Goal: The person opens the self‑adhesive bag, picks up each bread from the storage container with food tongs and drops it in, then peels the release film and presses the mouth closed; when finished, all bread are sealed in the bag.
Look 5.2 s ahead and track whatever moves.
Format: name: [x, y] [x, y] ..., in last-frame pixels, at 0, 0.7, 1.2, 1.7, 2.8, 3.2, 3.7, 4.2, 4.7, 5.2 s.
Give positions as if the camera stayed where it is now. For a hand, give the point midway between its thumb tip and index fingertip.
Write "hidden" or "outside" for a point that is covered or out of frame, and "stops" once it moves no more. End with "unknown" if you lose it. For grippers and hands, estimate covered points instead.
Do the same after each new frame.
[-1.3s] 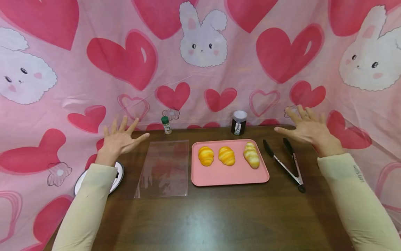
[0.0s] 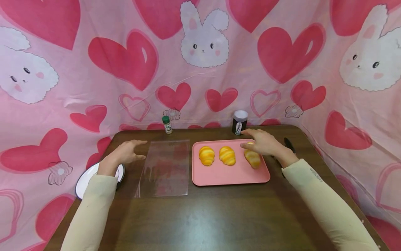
left hand: [144, 151] [146, 159] [149, 162] [150, 165] [150, 170] [149, 171] [151, 169] [150, 169] [147, 164] [148, 162]
right hand: [242, 139] [215, 150] [198, 156] [188, 163] [183, 171] [184, 171] [183, 170] [179, 171] [187, 159] [196, 150]

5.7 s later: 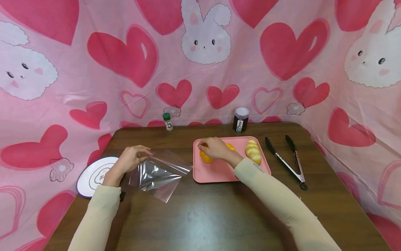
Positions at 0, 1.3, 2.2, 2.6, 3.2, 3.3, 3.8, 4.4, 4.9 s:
clear plastic bag: [160, 173] [176, 166] [165, 169] [170, 169] [170, 168] [171, 166] [174, 164] [167, 163] [168, 163]
left hand: [148, 158] [155, 151] [165, 149] [181, 152] [184, 155] [183, 155] [178, 156] [178, 159] [175, 157]
right hand: [198, 148] [188, 164] [186, 155] [186, 154] [187, 154] [188, 154] [190, 154] [190, 155] [194, 153]

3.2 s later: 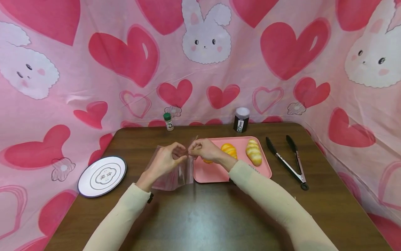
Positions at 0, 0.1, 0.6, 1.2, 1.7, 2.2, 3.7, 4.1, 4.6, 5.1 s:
left hand: [184, 155] [183, 155] [179, 155] [179, 158] [175, 157] [179, 158] [183, 159] [186, 160] [188, 160] [190, 162]
right hand: [188, 154] [188, 154] [190, 153] [191, 155] [194, 153] [196, 153] stops

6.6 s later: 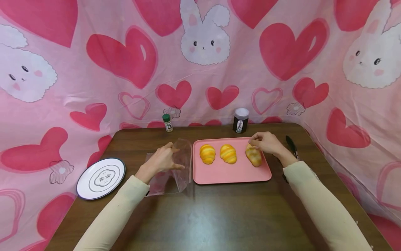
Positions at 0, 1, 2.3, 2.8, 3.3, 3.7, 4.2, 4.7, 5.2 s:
black-tipped metal tongs: [292, 155] [292, 155] [290, 150] [286, 144] [267, 142] [252, 145] [238, 147] [232, 152] [231, 154]
right hand: [251, 142] [291, 154] [298, 155] [290, 147] [271, 146] [256, 148] [240, 154] [232, 156] [231, 157]

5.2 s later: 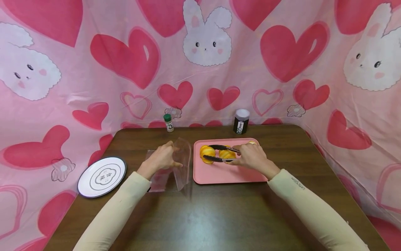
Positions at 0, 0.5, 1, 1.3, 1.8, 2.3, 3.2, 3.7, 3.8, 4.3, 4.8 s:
black-tipped metal tongs: [232, 155] [233, 152] [229, 151] [223, 155] [224, 156] [224, 157] [220, 158] [218, 158] [218, 158] [216, 160] [218, 163]
golden yellow croissant: [207, 155] [204, 149] [198, 147] [192, 154] [195, 156] [196, 157] [193, 161] [191, 161] [192, 160] [190, 163] [190, 164]
right hand: [231, 158] [234, 158] [229, 154] [226, 158] [226, 159] [226, 160] [221, 161] [218, 162] [217, 162] [216, 163] [220, 168]

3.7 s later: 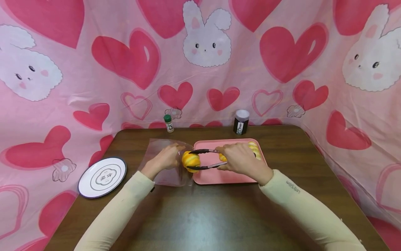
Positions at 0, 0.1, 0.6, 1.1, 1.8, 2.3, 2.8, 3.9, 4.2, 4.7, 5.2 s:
black-tipped metal tongs: [217, 158] [218, 157] [216, 159] [217, 163] [219, 165] [217, 162] [217, 162] [217, 170] [218, 168] [217, 165] [216, 164]
left hand: [181, 157] [181, 157] [186, 160] [182, 159] [181, 163] [182, 159] [185, 163] [180, 165] [180, 165] [183, 161] [185, 161]
right hand: [218, 162] [217, 162] [216, 163] [219, 168] [219, 169] [219, 167] [217, 166] [217, 176] [217, 173] [217, 169] [216, 168]

